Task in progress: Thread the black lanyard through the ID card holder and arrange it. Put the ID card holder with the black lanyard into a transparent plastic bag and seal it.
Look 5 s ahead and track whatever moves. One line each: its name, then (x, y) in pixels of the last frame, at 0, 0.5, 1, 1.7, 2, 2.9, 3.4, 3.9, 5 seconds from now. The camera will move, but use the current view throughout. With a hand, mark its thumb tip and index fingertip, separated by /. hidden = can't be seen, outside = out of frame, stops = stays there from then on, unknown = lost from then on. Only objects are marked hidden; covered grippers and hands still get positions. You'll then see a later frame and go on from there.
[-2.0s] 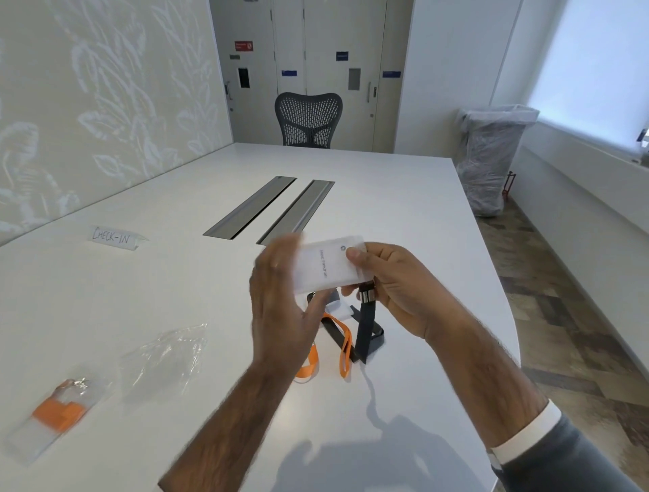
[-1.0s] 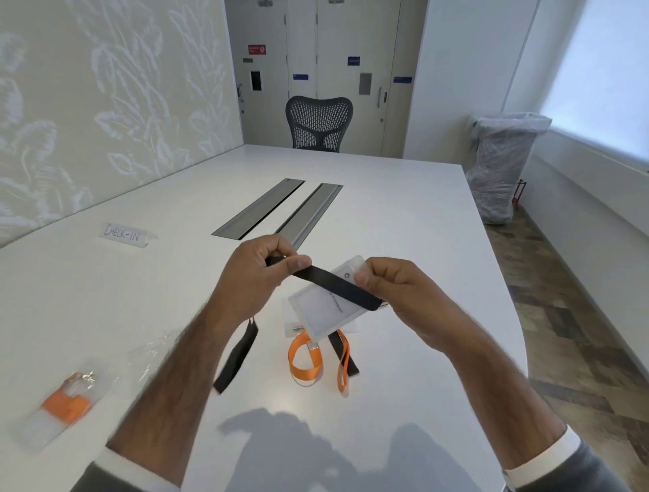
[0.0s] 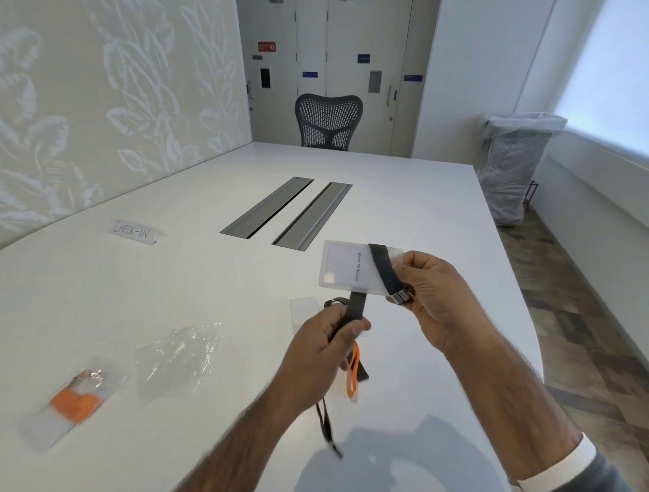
ID card holder with black lanyard: (358, 269) (348, 303) (331, 317) (361, 291) (347, 312) (323, 389) (313, 448) (290, 446) (290, 446)
left hand: (356, 319)/(366, 326) (335, 260)/(354, 258) (308, 282)/(333, 289) (360, 322)/(367, 328) (347, 302)/(354, 297) (324, 368)/(328, 370) (315, 408)/(314, 410) (291, 397)/(291, 389) (165, 413)/(173, 384)
right hand: (390, 269)/(388, 272) (372, 292)/(386, 306) (359, 296)/(360, 307) (385, 288)/(389, 304) (361, 304)/(367, 318) (332, 363)/(326, 361) (319, 410)/(319, 410) (321, 383)/(321, 385) (186, 347)/(208, 337)

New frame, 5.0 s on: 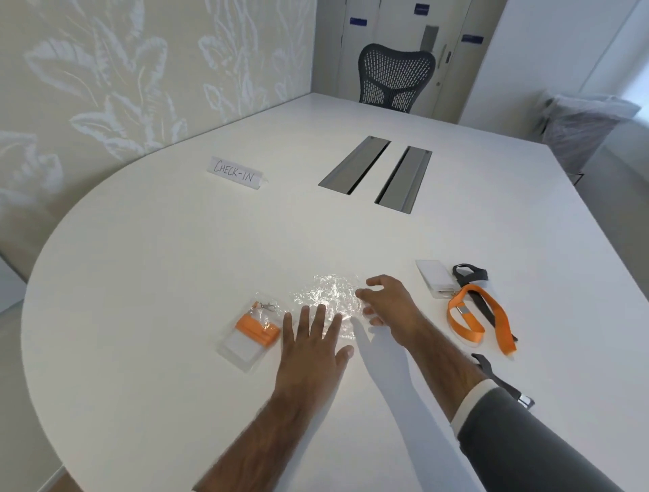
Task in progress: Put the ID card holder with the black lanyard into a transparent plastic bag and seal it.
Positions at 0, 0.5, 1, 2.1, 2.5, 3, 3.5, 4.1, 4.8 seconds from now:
ID card holder with black lanyard: (497, 377) (497, 377) (497, 377) (497, 377) (497, 377) (497, 377) (497, 377) (497, 377) (487, 395)
transparent plastic bag: (337, 302) (338, 300) (395, 275) (445, 321) (458, 317) (458, 317) (459, 330) (443, 325) (436, 328)
left hand: (346, 348)/(334, 323) (342, 346)/(329, 318) (344, 344)/(330, 316) (464, 319)/(470, 327) (460, 308)/(466, 317) (445, 318)/(438, 331) (488, 364)/(481, 285) (465, 349)/(456, 298) (451, 351)/(449, 300)
right hand: (358, 292)/(367, 285) (360, 289)/(356, 290) (422, 262)/(408, 260) (465, 331)/(464, 314) (477, 314)/(478, 319) (492, 316)/(486, 313) (478, 326)/(462, 309) (515, 340)/(516, 341) (483, 401)/(478, 373)

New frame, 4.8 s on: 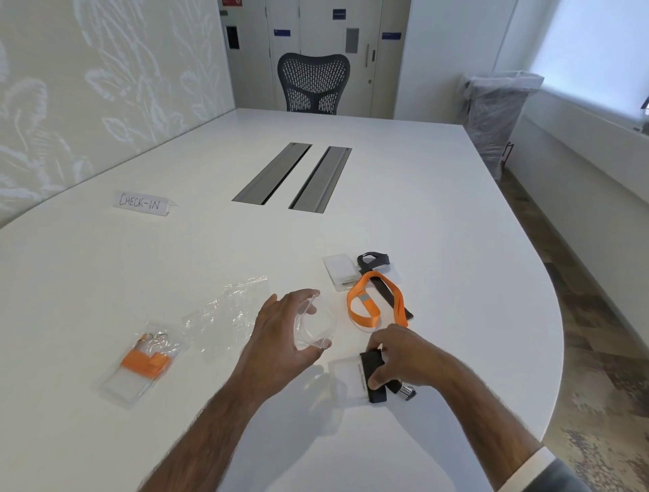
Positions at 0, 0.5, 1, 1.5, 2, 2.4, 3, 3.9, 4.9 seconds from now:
ID card holder with black lanyard: (369, 377) (368, 317) (348, 320) (329, 319) (331, 323) (334, 328) (323, 317) stops
transparent plastic bag: (313, 324) (303, 319) (308, 323) (314, 321) (323, 323) (334, 323) (323, 317) stops
left hand: (325, 343)/(314, 295) (311, 338)/(304, 291) (329, 346)/(317, 294) (350, 354)/(325, 296) (357, 362)/(333, 292) (364, 358)/(336, 266) (340, 332)/(324, 290) (348, 331)/(329, 288) (307, 312)/(312, 328)
right hand: (368, 384)/(368, 357) (379, 315)/(375, 316) (354, 300)/(352, 298) (331, 299)/(339, 294) (326, 302)/(339, 312) (340, 314)/(337, 324) (337, 317)/(338, 318) (317, 325)/(326, 317) (334, 318)/(317, 299)

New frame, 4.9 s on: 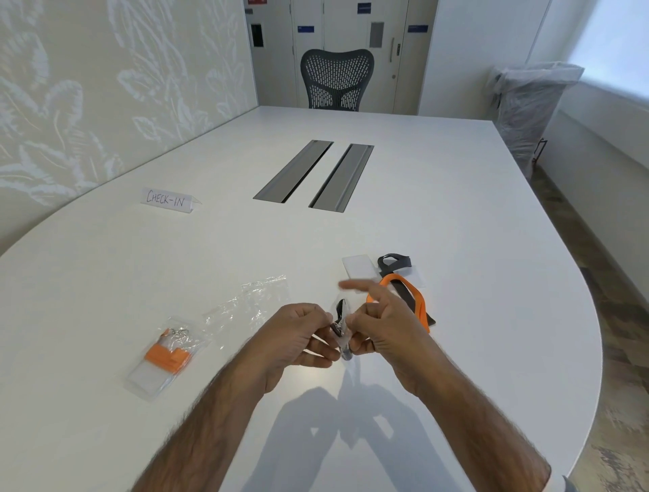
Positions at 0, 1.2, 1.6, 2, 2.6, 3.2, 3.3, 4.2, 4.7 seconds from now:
ID card holder with black lanyard: (342, 327) (331, 332) (325, 329) (328, 346) (329, 349) (341, 368) (338, 369) (339, 363) (307, 394)
transparent plastic bag: (342, 325) (332, 322) (326, 324) (328, 342) (329, 345) (342, 366) (339, 367) (340, 363) (309, 394)
left hand: (326, 316)/(330, 333) (325, 304)/(332, 321) (324, 284)/(321, 279) (322, 297)/(319, 308) (334, 306)/(329, 313) (338, 319)/(334, 332) (338, 318)/(334, 331) (339, 323)/(335, 330) (275, 369)/(269, 374)
right hand: (353, 324)/(336, 303) (333, 316)/(341, 316) (344, 302)/(341, 309) (353, 301)/(348, 308) (350, 313)/(355, 320) (345, 326)/(345, 326) (347, 327)/(347, 329) (344, 324)/(351, 332) (312, 348)/(317, 354)

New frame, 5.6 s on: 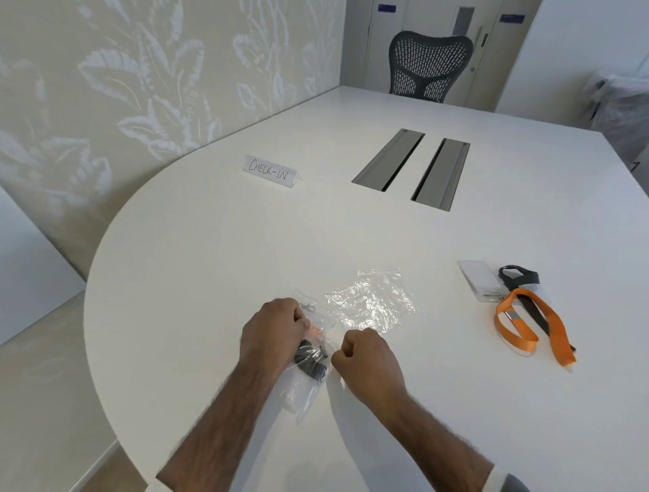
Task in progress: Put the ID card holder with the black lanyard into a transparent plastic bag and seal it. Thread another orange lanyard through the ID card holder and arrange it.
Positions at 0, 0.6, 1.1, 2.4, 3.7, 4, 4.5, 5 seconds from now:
ID card holder with black lanyard: (306, 367) (288, 363) stops
transparent plastic bag: (306, 369) (285, 365) stops
ID card holder with orange lanyard: (509, 303) (509, 303) (509, 303) (500, 281) (513, 281) (541, 237) (585, 268) (595, 264)
left hand: (304, 316)/(302, 319) (387, 310)/(365, 285) (536, 323)/(497, 294) (498, 307)/(476, 285) (492, 297)/(479, 274) (524, 262)/(525, 265) (521, 258)/(561, 231) (560, 273)/(578, 257)
right hand: (347, 355)/(351, 364) (384, 347)/(389, 353) (553, 331)/(548, 320) (492, 292)/(503, 287) (509, 280)/(526, 281) (547, 249)/(541, 244) (624, 225)/(583, 254) (606, 268)/(579, 247)

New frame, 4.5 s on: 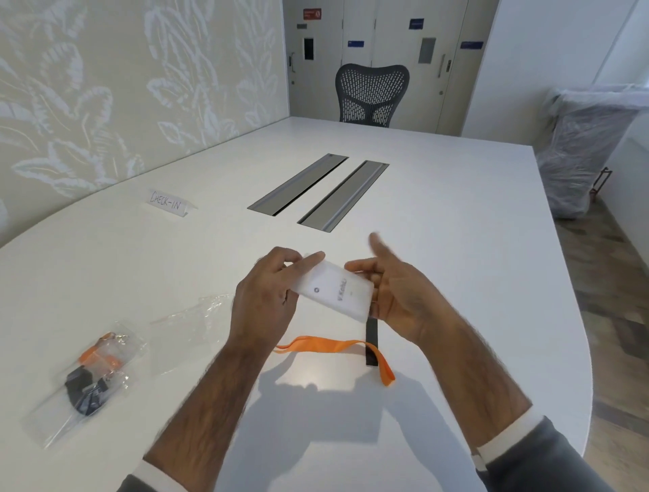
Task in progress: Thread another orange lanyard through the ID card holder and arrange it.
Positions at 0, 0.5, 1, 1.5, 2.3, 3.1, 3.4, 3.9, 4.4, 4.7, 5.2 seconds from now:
ID card holder with orange lanyard: (333, 288) (338, 283) (347, 253) (329, 293) (366, 256) (336, 292) (350, 275) (335, 306) (331, 316) (324, 340) (317, 402)
left hand: (284, 280)/(314, 251) (315, 294)/(331, 277) (334, 300)/(353, 321) (285, 242)/(301, 239) (353, 333)/(362, 336) (329, 301)/(338, 297) (353, 325)/(360, 326) (332, 292)/(337, 291) (329, 302)/(328, 287) (323, 321)/(319, 323) (315, 369)/(314, 374)
right hand: (365, 243)/(346, 273) (342, 287)/(333, 266) (351, 260)/(357, 245) (345, 278)/(337, 293) (384, 256)/(375, 262) (359, 278)/(351, 287) (369, 268)/(363, 277) (348, 297)/(349, 311) (341, 303)/(339, 315) (333, 325)/(333, 338) (315, 375)/(321, 370)

